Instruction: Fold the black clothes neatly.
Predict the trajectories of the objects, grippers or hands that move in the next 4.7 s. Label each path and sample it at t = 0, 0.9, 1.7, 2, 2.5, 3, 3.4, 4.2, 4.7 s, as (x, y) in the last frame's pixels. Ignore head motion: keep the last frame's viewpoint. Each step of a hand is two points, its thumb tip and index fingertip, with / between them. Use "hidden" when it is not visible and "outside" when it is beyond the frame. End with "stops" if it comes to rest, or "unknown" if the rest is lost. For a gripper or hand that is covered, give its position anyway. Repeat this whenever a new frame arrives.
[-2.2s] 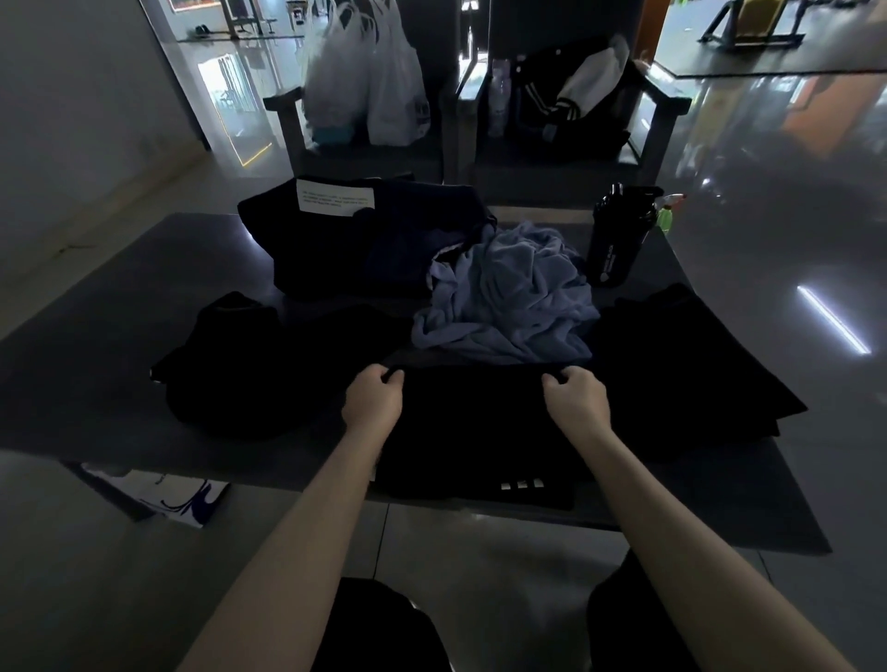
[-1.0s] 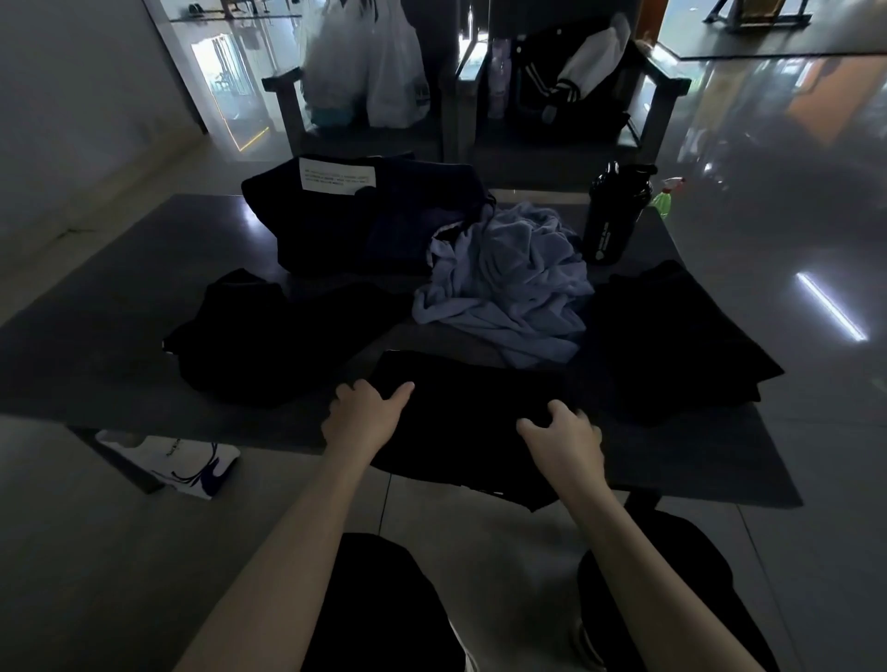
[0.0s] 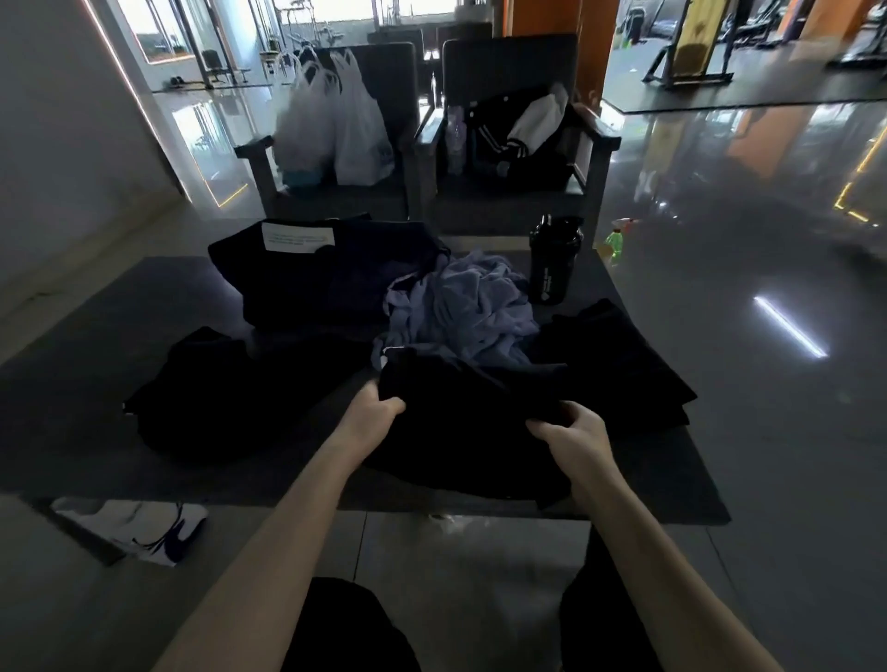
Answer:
folded black garment: (468, 427) (634, 344) (601, 364) (596, 365) (610, 356) stops
black T-shirt with white stripes: (236, 395) (236, 395) (236, 395) (236, 395) (236, 395) (236, 395) (236, 395) (366, 405) (365, 411)
left hand: (403, 399)/(404, 389) (605, 269)/(608, 262) (613, 329)/(608, 316) (609, 334)/(603, 320) (537, 350)/(529, 336) (376, 401)/(371, 387) (287, 411)/(258, 379) (330, 410)/(311, 388) (343, 376)/(354, 380)
right hand: (525, 420)/(530, 407) (635, 376)/(669, 369) (627, 379)/(643, 345) (624, 380)/(639, 349) (600, 375)/(582, 343) (452, 436)/(447, 414) (416, 442)/(416, 410) (428, 445)/(422, 419) (365, 427)/(385, 381)

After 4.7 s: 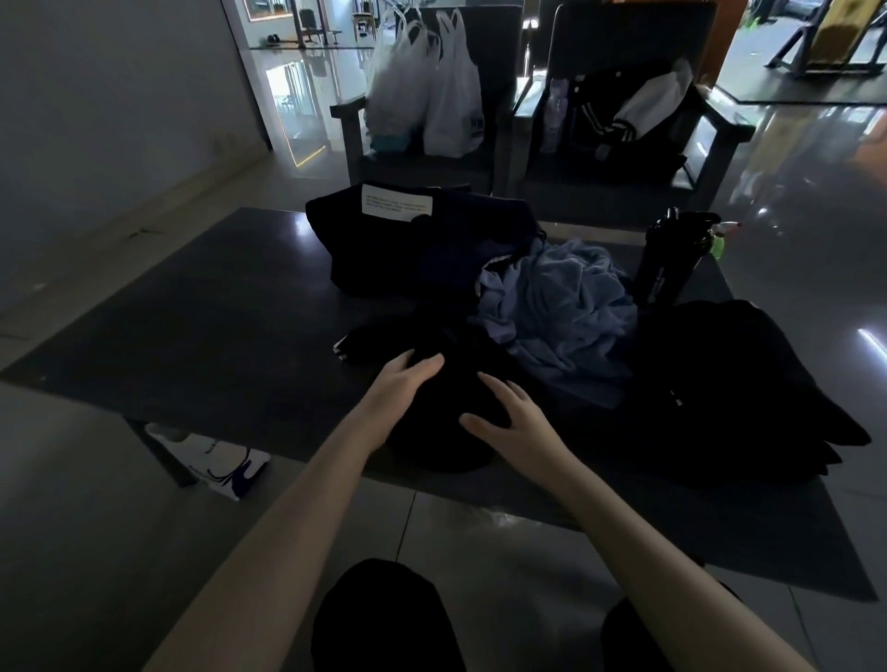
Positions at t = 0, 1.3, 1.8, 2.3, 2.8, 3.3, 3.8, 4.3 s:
black T-shirt with white stripes: (441, 392) (512, 402) (530, 403) (549, 395) (558, 439) (637, 610) (613, 536) (595, 446)
left hand: (441, 356)/(448, 361) (531, 348)/(505, 377) (544, 346)/(527, 354) (443, 290)/(449, 299) (418, 323)/(421, 315) (469, 242)/(444, 289) (418, 305)/(417, 296) (449, 272)/(448, 279)
right hand: (459, 414)/(479, 368) (589, 332)/(579, 337) (588, 339)/(586, 349) (684, 313)/(681, 332) (805, 246)/(770, 282) outside/(879, 349) outside (839, 318)/(815, 316)

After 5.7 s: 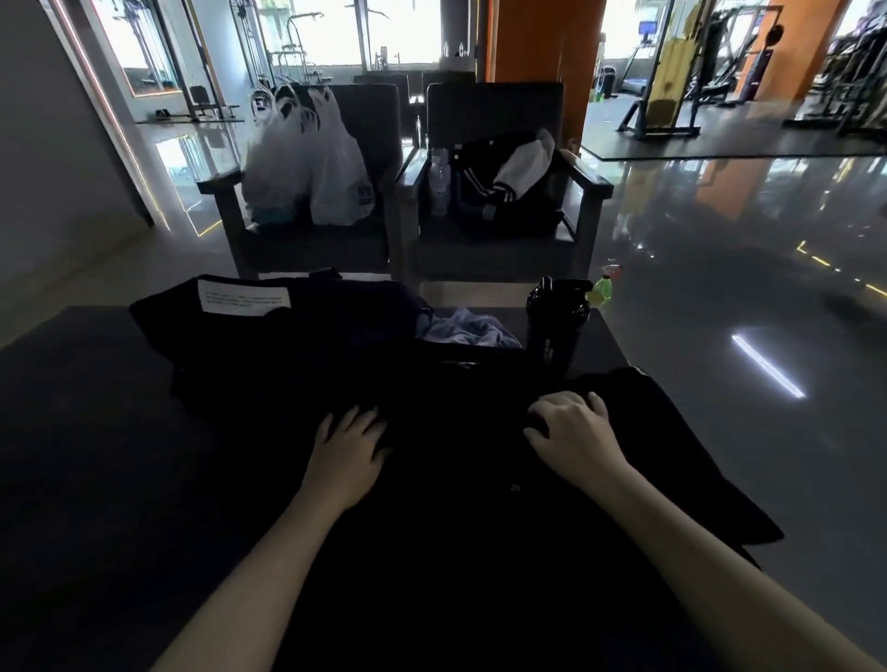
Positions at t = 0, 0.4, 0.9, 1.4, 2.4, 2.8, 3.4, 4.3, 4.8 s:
black T-shirt with white stripes: (450, 506) (430, 545) (427, 556) (409, 569) (398, 571) (395, 596) (393, 605) (384, 579) (373, 622)
left hand: (388, 439)/(388, 413) (351, 547)/(345, 513) (295, 611)/(285, 624) (261, 576)/(252, 563) (255, 661)/(223, 641) (200, 615)/(188, 598) (165, 602)/(171, 600) (191, 641)/(195, 647) (136, 636)/(133, 656)
right hand: (524, 422)/(527, 406) (500, 581)/(499, 537) (550, 662)/(594, 630) (563, 608)/(540, 621) outside outside (692, 625)/(665, 647) outside/(582, 625) outside/(645, 663)

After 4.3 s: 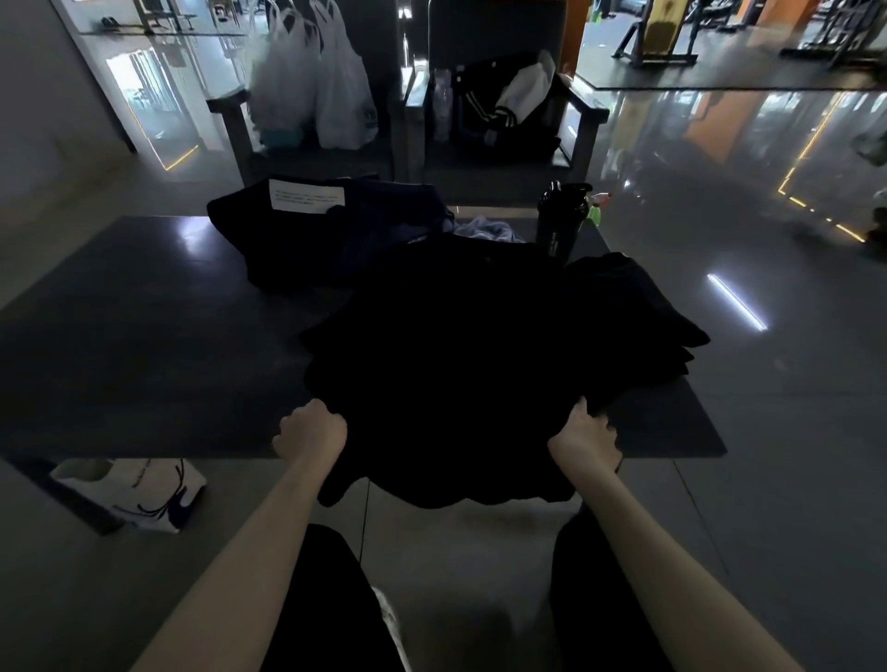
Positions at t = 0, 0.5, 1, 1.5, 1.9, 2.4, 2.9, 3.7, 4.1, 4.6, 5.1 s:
black T-shirt with white stripes: (450, 374) (452, 385) (445, 359) (451, 364) (450, 377) (445, 381) (446, 381) (452, 388) (439, 360) stops
left hand: (325, 413)/(324, 421) (302, 395)/(300, 408) (349, 385)/(319, 345) (326, 396)/(320, 416) (314, 405)/(302, 409) (259, 387)/(275, 361) (265, 424)/(276, 389) (267, 363)/(275, 372) (283, 312)/(289, 325) (314, 358)/(298, 362) (316, 423)/(306, 427)
right hand: (552, 431)/(579, 396) (619, 405)/(618, 407) (538, 384)/(550, 339) (571, 429)/(576, 423) (593, 403)/(592, 392) (623, 439)/(599, 372) (631, 392)/(617, 399) (654, 368)/(640, 394) (614, 298)/(603, 326) (560, 345)/(577, 321) (544, 436)/(555, 411)

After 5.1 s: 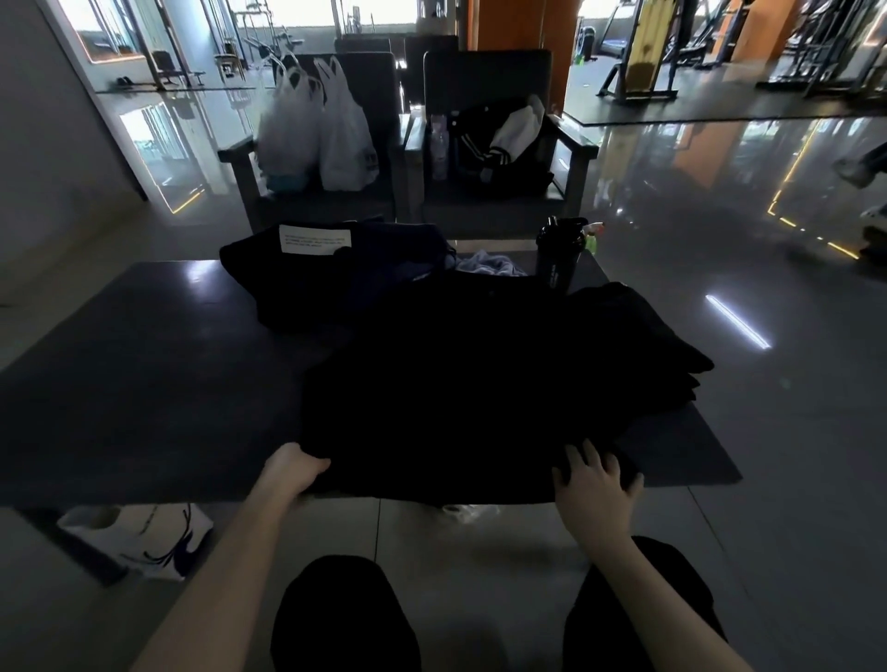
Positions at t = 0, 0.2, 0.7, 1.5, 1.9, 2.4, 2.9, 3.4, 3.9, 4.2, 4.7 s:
black T-shirt with white stripes: (450, 395) (448, 394) (422, 403) (442, 415) (438, 412) (441, 410) (445, 408) (426, 409) (437, 403) (440, 403) (445, 407)
left hand: (328, 462)/(317, 466) (297, 456)/(284, 462) (294, 456)/(270, 424) (455, 396)/(454, 369) (521, 424)/(520, 394) (608, 427)/(572, 369) (551, 309)/(564, 303) (485, 356)/(481, 362) (524, 328)/(501, 317) (537, 298)/(529, 298) (475, 338)/(468, 313)
right hand: (557, 468)/(567, 442) (540, 462)/(551, 433) (501, 460)/(510, 435) (569, 392)/(569, 411) (625, 335)/(630, 346) (632, 351)/(633, 344) (628, 387)/(619, 365) (533, 433)/(541, 438) (542, 434)/(536, 414) (558, 431)/(556, 413) (550, 429)/(547, 408)

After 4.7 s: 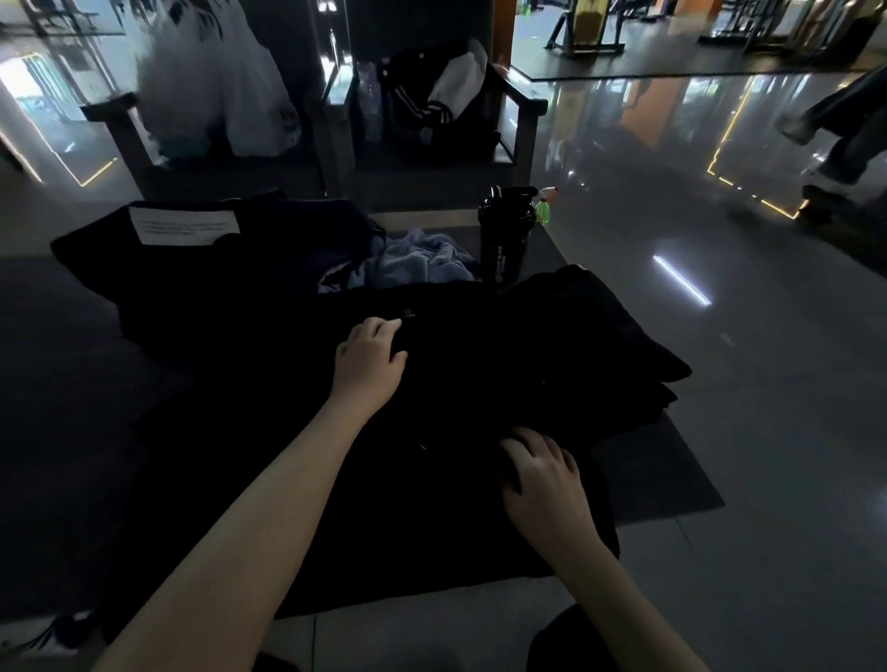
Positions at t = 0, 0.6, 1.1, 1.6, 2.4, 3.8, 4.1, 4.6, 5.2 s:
black T-shirt with white stripes: (367, 443) (372, 445) (361, 449) (352, 453) (369, 457) (410, 446) (414, 446) (396, 452) (388, 456)
left hand: (403, 348)/(395, 315) (275, 393)/(240, 372) (206, 394)/(186, 390) (237, 382)/(259, 356) (289, 483)/(302, 474) (220, 492)/(193, 448) (235, 487)/(214, 445) (271, 542)/(269, 510) (214, 582)/(230, 509)
right hand: (499, 466)/(494, 436) (414, 408)/(417, 375) (363, 408)/(365, 370) (333, 346)/(326, 375) (333, 364)/(343, 361) (327, 459)/(328, 418) (330, 462)/(331, 420) (364, 512)/(362, 478) (493, 545)/(469, 481)

